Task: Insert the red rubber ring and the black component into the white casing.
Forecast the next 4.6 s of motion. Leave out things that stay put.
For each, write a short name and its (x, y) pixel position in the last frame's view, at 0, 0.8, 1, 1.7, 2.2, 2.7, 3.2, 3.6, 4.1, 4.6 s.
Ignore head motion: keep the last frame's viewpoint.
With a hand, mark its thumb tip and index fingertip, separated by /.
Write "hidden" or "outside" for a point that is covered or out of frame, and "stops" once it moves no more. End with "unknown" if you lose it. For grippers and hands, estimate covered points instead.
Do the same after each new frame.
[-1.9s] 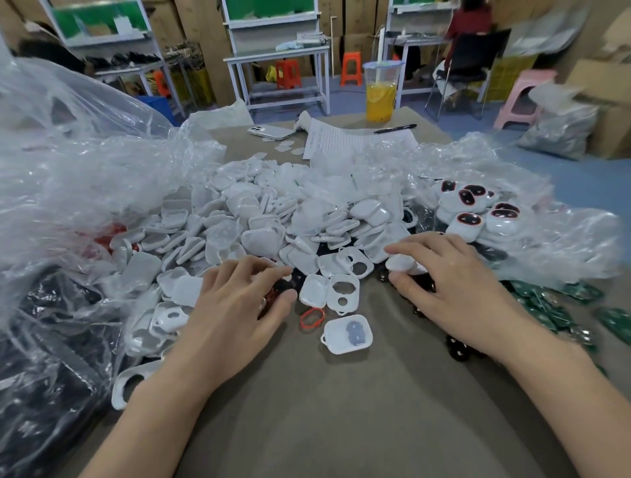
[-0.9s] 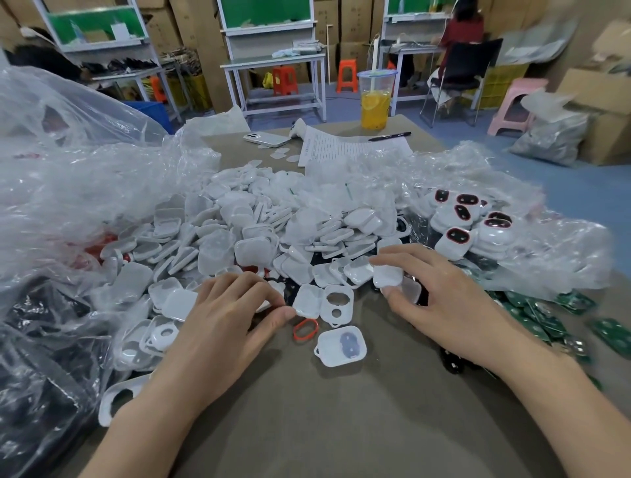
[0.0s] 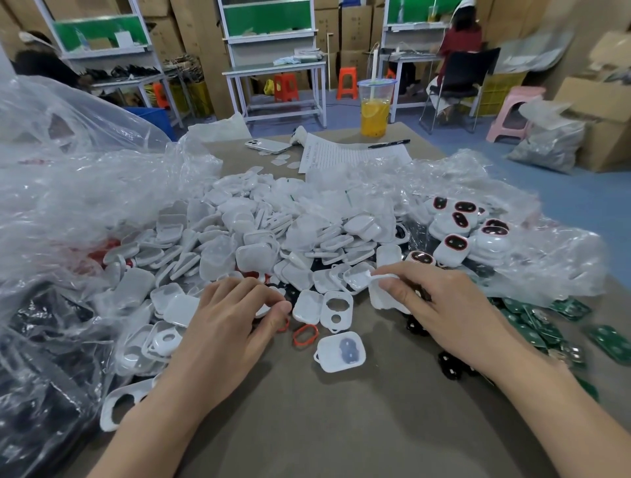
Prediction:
green circuit board with coin cell: hidden hidden (489, 360) (322, 303) (327, 291) (321, 302) (303, 299) (301, 301) (324, 298) (329, 307)
white plastic back cover: (383, 277) (404, 289) stops
left hand: (284, 304)/(279, 314) (280, 305)/(280, 317) (279, 304)/(280, 318) (315, 322)/(305, 304) (323, 314)/(319, 291) (307, 303)/(307, 311) (316, 310)/(321, 279) (331, 303)/(311, 303) (319, 313)/(313, 283) (323, 316)/(317, 302)
right hand: (385, 281)/(368, 274) (452, 326)/(436, 308) (488, 387)/(506, 356) (343, 288)/(347, 292) (330, 310)/(324, 270) (328, 315)/(325, 295) (316, 309)/(317, 291) (319, 301)/(318, 290) (331, 299)/(331, 301) (336, 308)/(327, 306)

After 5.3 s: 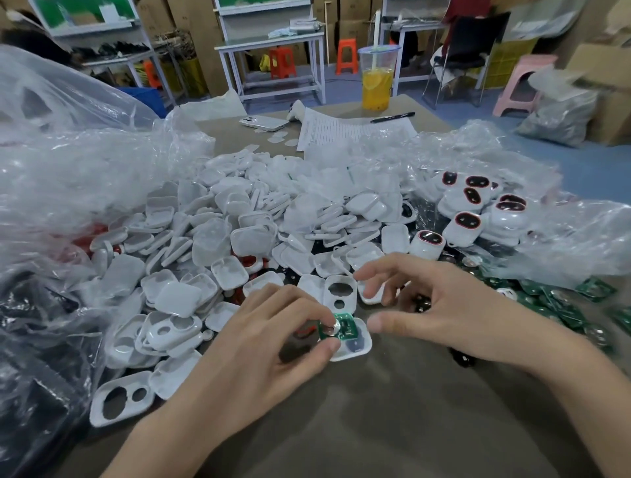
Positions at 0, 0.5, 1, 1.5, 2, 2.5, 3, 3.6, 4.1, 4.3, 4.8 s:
green circuit board with coin cell: (338, 328) (347, 337) (349, 337) (349, 336) (347, 339) (345, 339) (348, 339) (350, 340) (352, 339) (355, 337) (358, 336)
left hand: (339, 341)/(333, 328) (347, 348)/(341, 335) (349, 349)/(342, 333) (350, 350)/(341, 334) (353, 352)/(341, 335) (314, 307)/(315, 310) (329, 334)/(336, 340) (318, 345)/(350, 345) (326, 344)/(348, 339) (335, 350)/(353, 348) (343, 351)/(358, 344)
right hand: (368, 324)/(353, 279) (359, 357)/(332, 300) (358, 359)/(332, 302) (358, 358)/(332, 303) (359, 361)/(350, 336) (358, 362)/(353, 346) (360, 362)/(350, 345) (361, 363)/(351, 325) (359, 361)/(350, 321) (360, 362)/(349, 319) (361, 363)/(343, 311)

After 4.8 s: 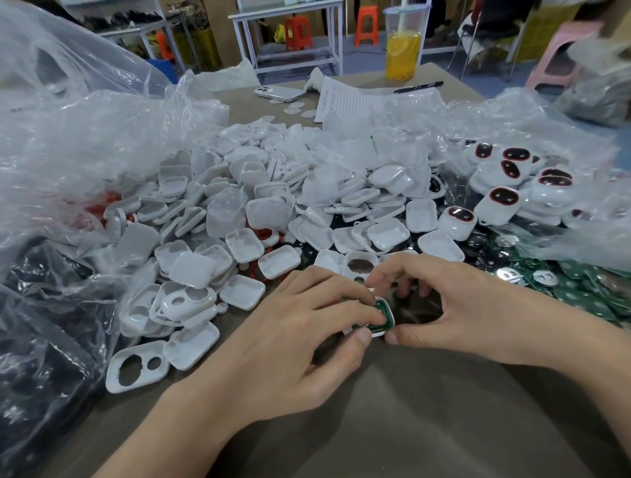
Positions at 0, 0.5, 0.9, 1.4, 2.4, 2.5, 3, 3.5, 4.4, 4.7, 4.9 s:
white plastic back cover: (396, 256) (396, 256) (396, 256) (396, 256) (396, 256) (396, 256) (396, 256) (396, 256) (408, 257) (409, 242) (412, 246)
white plastic cover shell: (329, 261) (329, 261) (329, 261) (329, 261) (329, 261) (329, 261) (329, 261) (329, 261) (303, 249) (302, 244) (302, 241)
left hand: (365, 328)/(381, 323) (368, 331)/(380, 325) (371, 332)/(381, 325) (371, 326)/(378, 320) (371, 333)/(385, 320) (371, 333)/(385, 320) (322, 279)/(331, 275) (314, 281)/(316, 282) (290, 267)/(293, 257) (287, 262)/(290, 246) (289, 262)/(294, 240)
right hand: (383, 342)/(365, 288) (385, 340)/(354, 280) (385, 338)/(355, 275) (382, 340)/(354, 274) (386, 340)/(349, 264) (384, 338)/(349, 263) (388, 346)/(353, 265) (405, 248)/(385, 241) (400, 270)/(407, 272) (400, 258)/(407, 258) (395, 267)/(394, 261)

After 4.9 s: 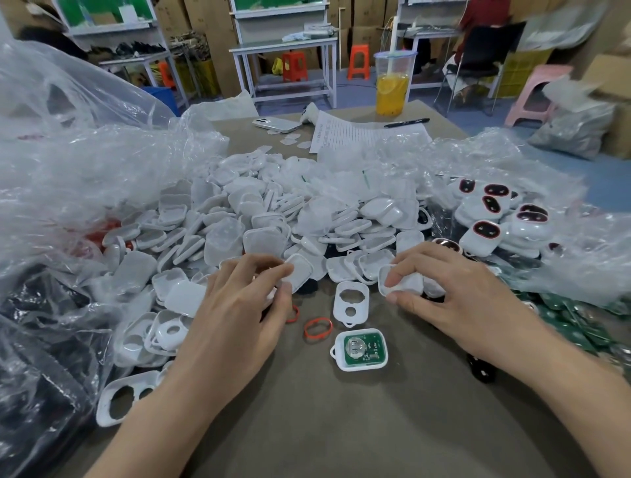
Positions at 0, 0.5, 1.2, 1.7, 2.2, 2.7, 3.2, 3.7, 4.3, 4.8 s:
white plastic back cover: (400, 280) (404, 288) (347, 288) (353, 294) (346, 287) (350, 291) (292, 280) (286, 297) stops
left hand: (284, 292)/(289, 270) (278, 287)/(293, 271) (344, 293)/(336, 270) (344, 312)/(342, 304) (355, 315)/(348, 296) (355, 318)/(354, 299) (302, 297)/(301, 281) (356, 358)/(364, 355) (357, 365)/(372, 358) (354, 356)/(369, 348)
right hand: (386, 299)/(385, 292) (394, 289)/(379, 289) (362, 293)/(362, 277) (366, 295)/(360, 283) (365, 287)/(363, 247) (370, 288)/(361, 249) (382, 283)/(369, 276) (370, 377)/(340, 300) (374, 383)/(338, 298) (372, 382)/(339, 299)

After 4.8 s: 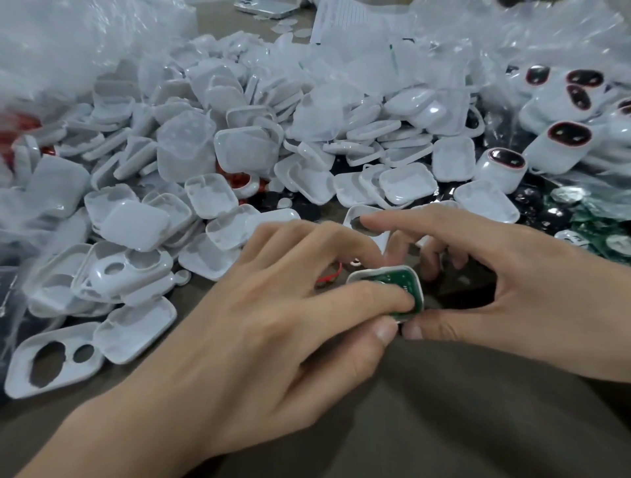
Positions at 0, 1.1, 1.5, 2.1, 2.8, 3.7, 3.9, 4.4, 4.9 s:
green circuit board with coin cell: (394, 291) (387, 293) (387, 290) (394, 292) (397, 290) (390, 289) (389, 290) (381, 289) (398, 294)
white casing with loop and dark insert: (389, 293) (383, 295) (385, 293) (391, 294) (394, 294) (386, 292) (385, 292) (377, 290) (386, 303)
white plastic back cover: (273, 221) (273, 221) (273, 221) (273, 221) (273, 221) (280, 225) (275, 226) (289, 208) (365, 272)
left hand: (377, 310)/(396, 297) (306, 219)/(322, 220) (361, 278)/(361, 268) (365, 302)/(383, 290) (390, 315)/(391, 306) (280, 216)/(293, 187) (281, 239)/(290, 207) (291, 235)/(291, 205) (366, 299)/(373, 272)
right hand: (401, 345)/(356, 226) (404, 333)/(364, 229) (404, 332)/(365, 237) (401, 327)/(364, 240) (397, 323)/(360, 220) (401, 322)/(362, 238) (401, 324)/(365, 245) (392, 341)/(358, 221) (391, 327)/(362, 197)

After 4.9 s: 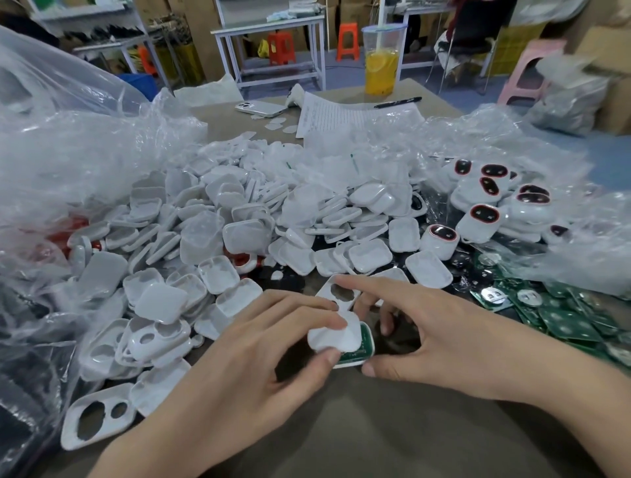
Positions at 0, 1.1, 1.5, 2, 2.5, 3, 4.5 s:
white plastic back cover: (335, 332) (349, 341) (348, 342) (347, 343) (347, 340) (346, 340) (355, 354)
left hand: (337, 353)/(344, 330) (351, 364)/(355, 346) (348, 362)/(356, 344) (350, 360)/(359, 345) (354, 365)/(373, 342) (352, 361)/(378, 349) (350, 394)/(357, 343)
right hand: (359, 374)/(331, 276) (359, 367)/(329, 304) (360, 366)/(331, 307) (360, 354)/(336, 320) (355, 354)/(336, 322) (355, 357)/(341, 320) (371, 333)/(372, 333)

